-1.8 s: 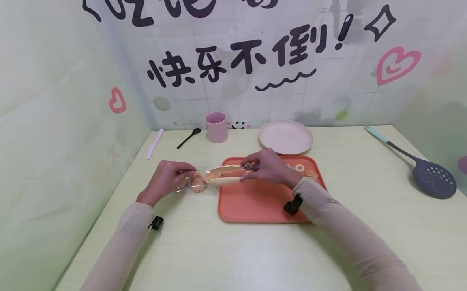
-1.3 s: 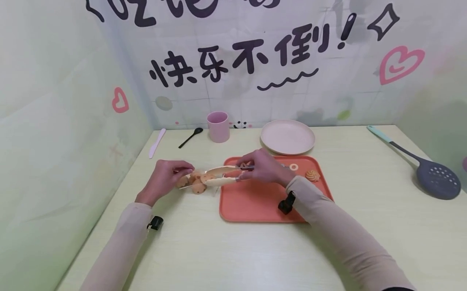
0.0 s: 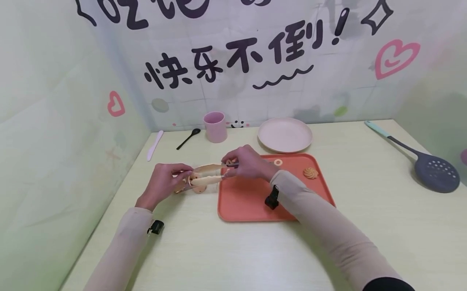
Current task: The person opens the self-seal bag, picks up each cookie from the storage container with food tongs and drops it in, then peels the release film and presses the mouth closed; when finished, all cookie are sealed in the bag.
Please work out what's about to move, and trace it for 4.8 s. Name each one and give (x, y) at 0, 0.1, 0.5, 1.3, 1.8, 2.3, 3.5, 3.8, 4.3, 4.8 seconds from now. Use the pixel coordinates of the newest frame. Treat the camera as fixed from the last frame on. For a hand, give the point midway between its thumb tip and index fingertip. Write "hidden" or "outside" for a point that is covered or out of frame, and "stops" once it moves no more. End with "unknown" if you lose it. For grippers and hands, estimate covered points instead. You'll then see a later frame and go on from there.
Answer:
beige food tongs: (230, 169) (235, 168) (283, 164) (358, 167) (357, 165) (355, 165) (289, 168) (265, 169) (246, 170) (242, 171)
swirled golden cookie: (311, 173) (311, 173) (311, 173) (311, 173) (311, 172) (309, 172) (248, 171) (226, 173) (208, 173) (205, 173)
right hand: (222, 172) (227, 171) (271, 166) (345, 171) (346, 169) (344, 169) (281, 169) (257, 171) (238, 171) (234, 172)

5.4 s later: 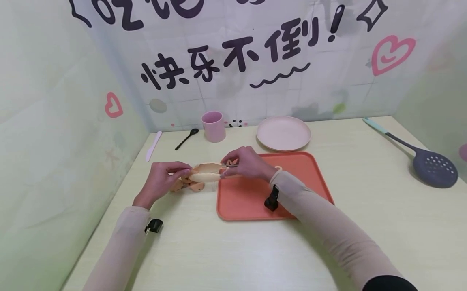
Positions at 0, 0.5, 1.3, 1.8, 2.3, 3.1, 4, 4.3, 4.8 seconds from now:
beige food tongs: (231, 170) (228, 170) (354, 167) (377, 171) (368, 174) stops
thin release film strip: hidden hidden (214, 179) (214, 180) (213, 181) (213, 182) (213, 178) (212, 177) (235, 151)
left hand: (190, 172) (192, 173) (194, 165) (207, 165) (208, 166) (204, 163) (206, 164) (205, 165) (185, 152)
right hand: (221, 170) (219, 172) (345, 169) (371, 169) unknown

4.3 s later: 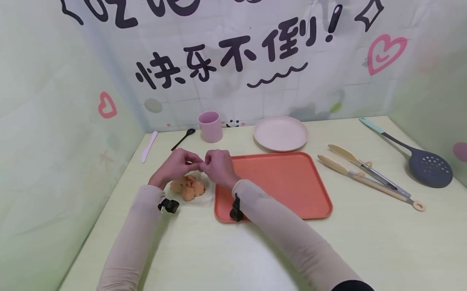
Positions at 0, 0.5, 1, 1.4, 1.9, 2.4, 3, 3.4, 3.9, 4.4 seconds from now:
clear self-seal bag: (191, 184) (193, 173) (189, 167) (202, 162) (218, 160) (231, 157) (235, 162) (239, 157) (259, 170) (252, 178)
thin release film strip: (210, 178) (233, 151) (312, 150) (338, 169) (343, 182) (348, 197) stops
left hand: (203, 166) (182, 153) (179, 143) (187, 132) (207, 127) (221, 121) (226, 126) (209, 128) (223, 142) (223, 156)
right hand: (202, 165) (248, 146) (320, 140) (356, 165) (316, 156) (250, 143) (248, 143) (261, 140) (273, 133) (281, 149)

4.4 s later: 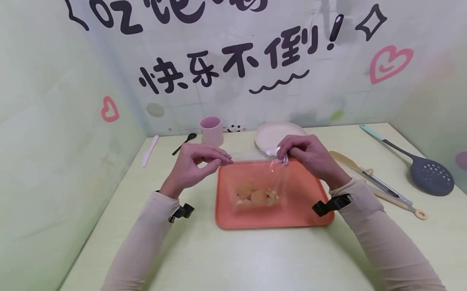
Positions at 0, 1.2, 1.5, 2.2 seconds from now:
clear self-seal bag: (255, 183) (226, 182) (206, 197) (175, 229)
left hand: (227, 161) (213, 159) (184, 169) (138, 207)
right hand: (284, 154) (253, 177) (226, 202) (197, 222)

